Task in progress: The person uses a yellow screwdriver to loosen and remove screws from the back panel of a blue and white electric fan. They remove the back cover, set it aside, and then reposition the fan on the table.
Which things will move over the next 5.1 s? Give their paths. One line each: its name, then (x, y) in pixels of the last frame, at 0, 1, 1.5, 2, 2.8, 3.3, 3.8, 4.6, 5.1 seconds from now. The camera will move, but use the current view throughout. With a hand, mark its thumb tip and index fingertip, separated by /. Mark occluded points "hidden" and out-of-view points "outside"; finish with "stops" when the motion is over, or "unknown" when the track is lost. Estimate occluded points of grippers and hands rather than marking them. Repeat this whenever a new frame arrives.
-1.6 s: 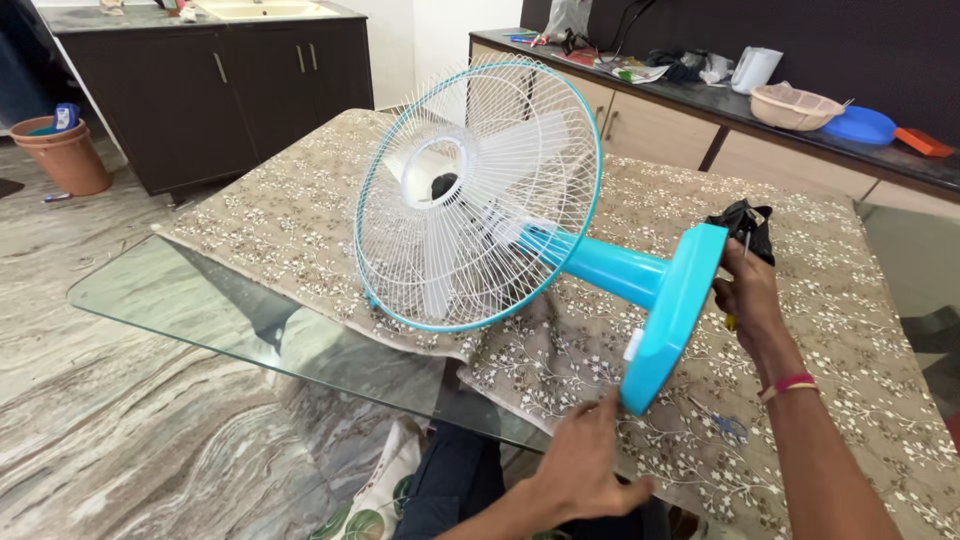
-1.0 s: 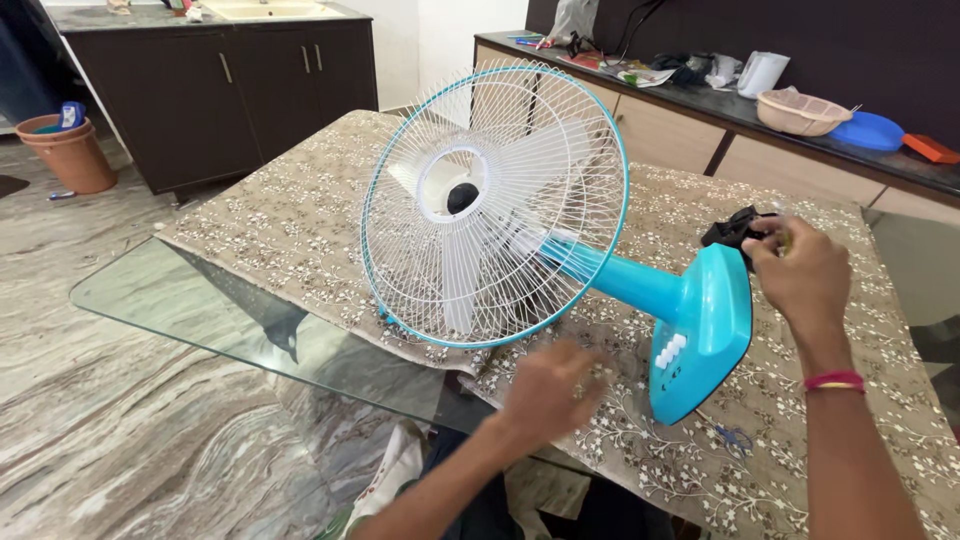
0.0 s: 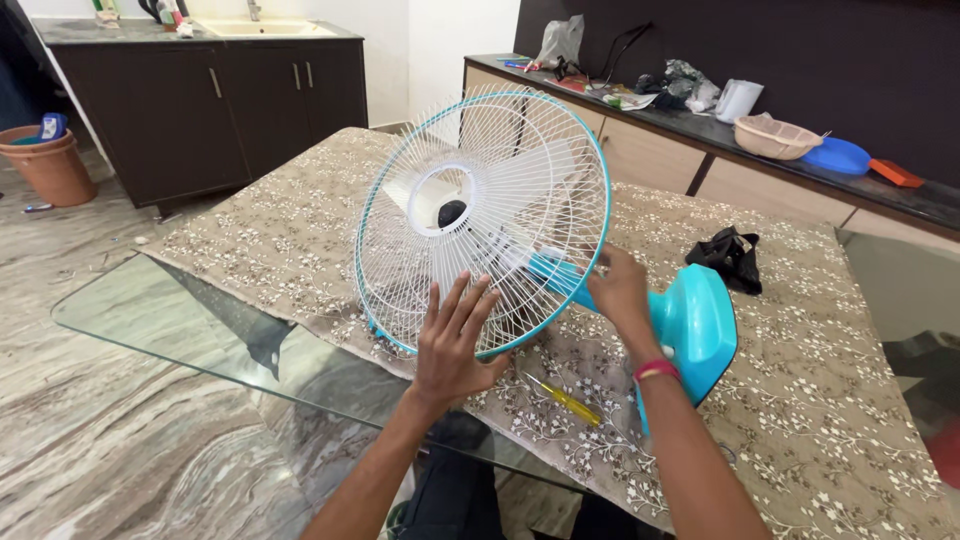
blue and white electric fan: (522, 261) (514, 259) (516, 259) (521, 250) (508, 281) (502, 278) (494, 285) (480, 285) (480, 286)
left hand: (503, 350)/(494, 291) (475, 345)/(464, 291) (488, 322)/(469, 262) (505, 290)/(476, 227) (435, 342)/(412, 284) (430, 325)/(393, 269) (398, 319)/(366, 260) (392, 324)/(358, 277) (481, 374)/(483, 347)
right hand: (584, 266)/(590, 246) (587, 304)/(582, 260) (580, 301)/(582, 260) (573, 293)/(585, 267) (630, 312)/(617, 290) (696, 296)/(654, 312) (629, 316)/(606, 337) (512, 285)/(500, 267) (499, 284)/(502, 273)

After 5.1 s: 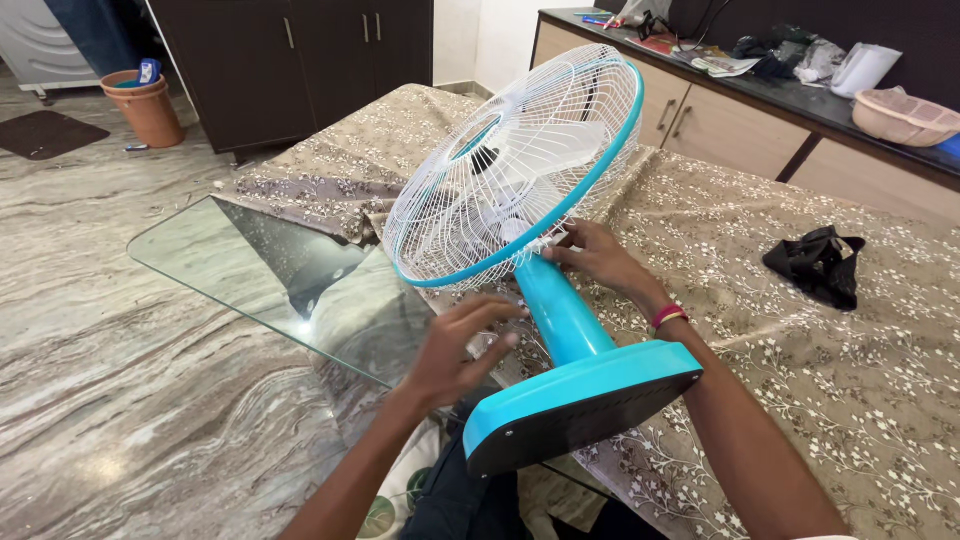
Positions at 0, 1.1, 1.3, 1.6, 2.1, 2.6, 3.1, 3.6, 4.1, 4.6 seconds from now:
blue and white electric fan: (525, 252) (532, 252) (530, 254) (530, 253) (524, 246) (528, 251) (532, 245) (545, 243) (556, 253) (554, 223)
left hand: (516, 342)/(521, 315) (556, 309)/(526, 253) (550, 312)/(526, 266) (500, 293)/(509, 276) (465, 315)/(481, 286) (476, 412)/(546, 362) (594, 471)/(636, 385) (739, 416)/(737, 364) (640, 345)/(645, 319) (543, 298)/(531, 244)
right hand: (546, 252)/(550, 241) (547, 249)/(554, 243) (540, 250)/(553, 236) (541, 249)/(558, 241) (536, 248)/(553, 240) (548, 251)/(555, 245) (596, 280)/(574, 240) (626, 287)/(584, 248) (619, 271)/(600, 244) (650, 279)/(627, 252)

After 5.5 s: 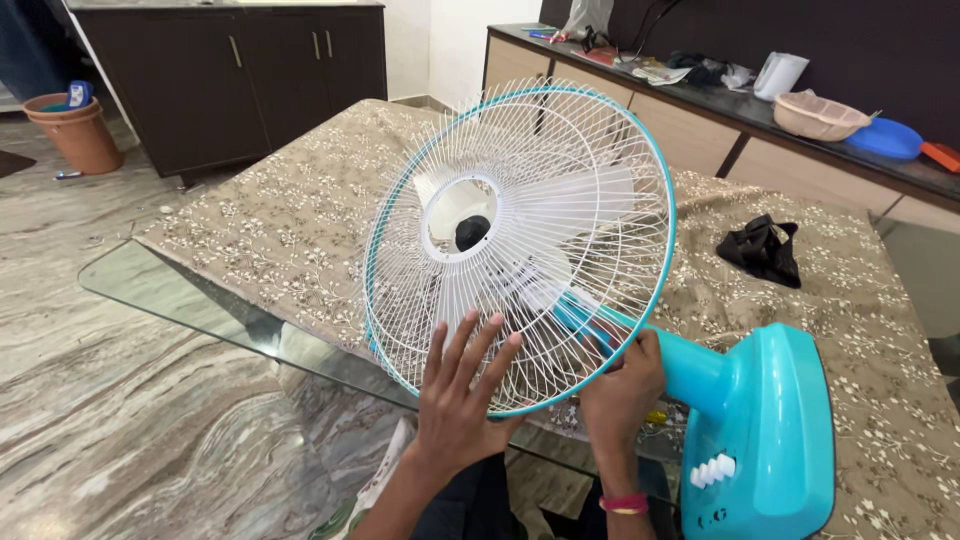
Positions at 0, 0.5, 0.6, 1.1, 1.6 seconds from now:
right hand: (579, 337)/(595, 321) (587, 344)/(599, 331) (581, 338)/(622, 311) (593, 305)/(598, 283) (583, 320)/(602, 281)

